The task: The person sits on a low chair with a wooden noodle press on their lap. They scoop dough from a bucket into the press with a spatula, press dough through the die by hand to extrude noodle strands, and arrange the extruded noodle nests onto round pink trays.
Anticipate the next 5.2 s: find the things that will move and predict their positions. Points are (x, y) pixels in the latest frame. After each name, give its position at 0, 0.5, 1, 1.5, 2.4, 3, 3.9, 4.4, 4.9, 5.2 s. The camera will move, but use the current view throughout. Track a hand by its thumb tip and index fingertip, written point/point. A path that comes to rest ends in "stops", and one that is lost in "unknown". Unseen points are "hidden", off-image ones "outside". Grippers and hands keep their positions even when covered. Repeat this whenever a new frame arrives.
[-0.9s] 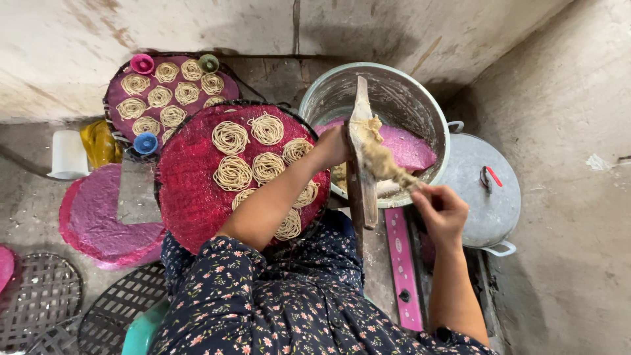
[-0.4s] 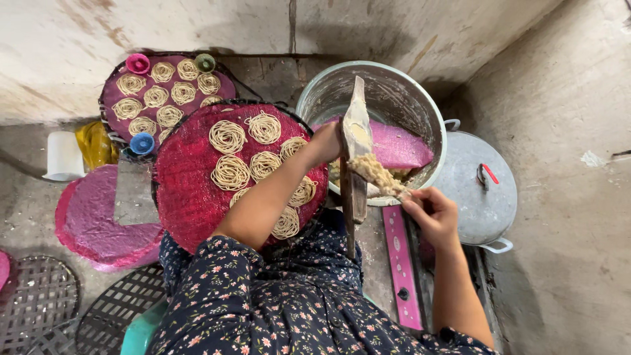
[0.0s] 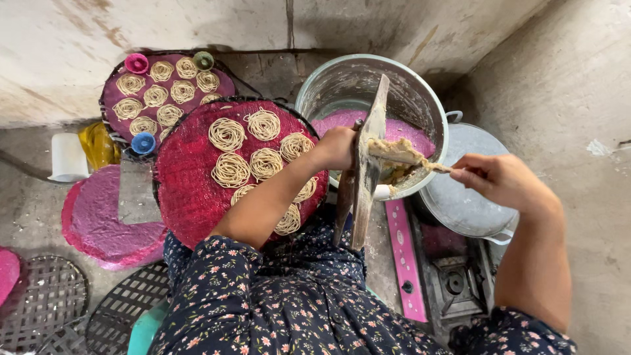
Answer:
wooden noodle press barrel with handles: (369, 153) (363, 147) (367, 136) (367, 137) (357, 136) (294, 110) (340, 146) (166, 127) (153, 232) (220, 208)
wooden press plunger with handles: (347, 187) (345, 190) (367, 188) (362, 188) (357, 199) (351, 197) (365, 125) (282, 131) (286, 206) (292, 185)
wooden spatula: (432, 166) (437, 144) (416, 138) (417, 159) (426, 145) (397, 169) (393, 180) (401, 179) (360, 218) (360, 218)
left hand: (358, 155)/(355, 151) (352, 152)/(350, 146) (361, 138)/(360, 137) (359, 136)/(359, 136) (353, 124)/(369, 123) (312, 137)/(325, 123) (328, 107)/(345, 101) (231, 127)/(201, 102) (176, 250)/(156, 172) (229, 216)/(223, 184)
right hand: (455, 175)/(456, 173) (393, 148)/(399, 140) (424, 154)/(429, 152) (416, 166)/(428, 162) (426, 161)/(433, 160) (406, 182)/(410, 174) (396, 189)/(399, 188) (404, 169)/(411, 157) (328, 201)/(258, 205) (286, 213)/(299, 132)

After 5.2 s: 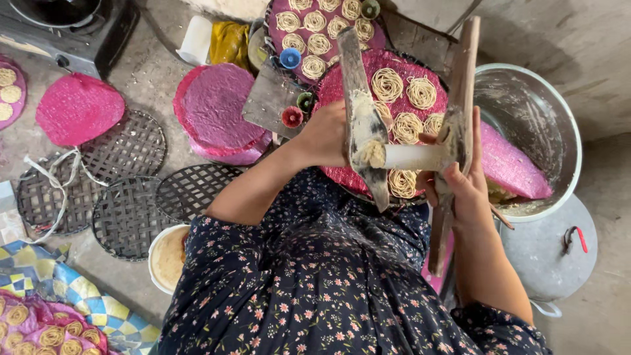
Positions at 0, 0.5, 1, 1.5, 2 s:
wooden noodle press barrel with handles: (367, 143) (378, 152) (393, 151) (386, 159) (374, 160)
wooden press plunger with handles: (454, 153) (431, 169) (460, 159) (444, 147) (407, 148)
left hand: (369, 153)/(383, 125) (374, 164)/(378, 150) (380, 137)/(424, 64) (371, 82)/(400, 27) (315, 40)/(338, 51)
right hand: (452, 171)/(476, 114) (393, 200)/(450, 155) (464, 227)/(403, 177) (483, 195)/(414, 182) (444, 193)/(412, 182)

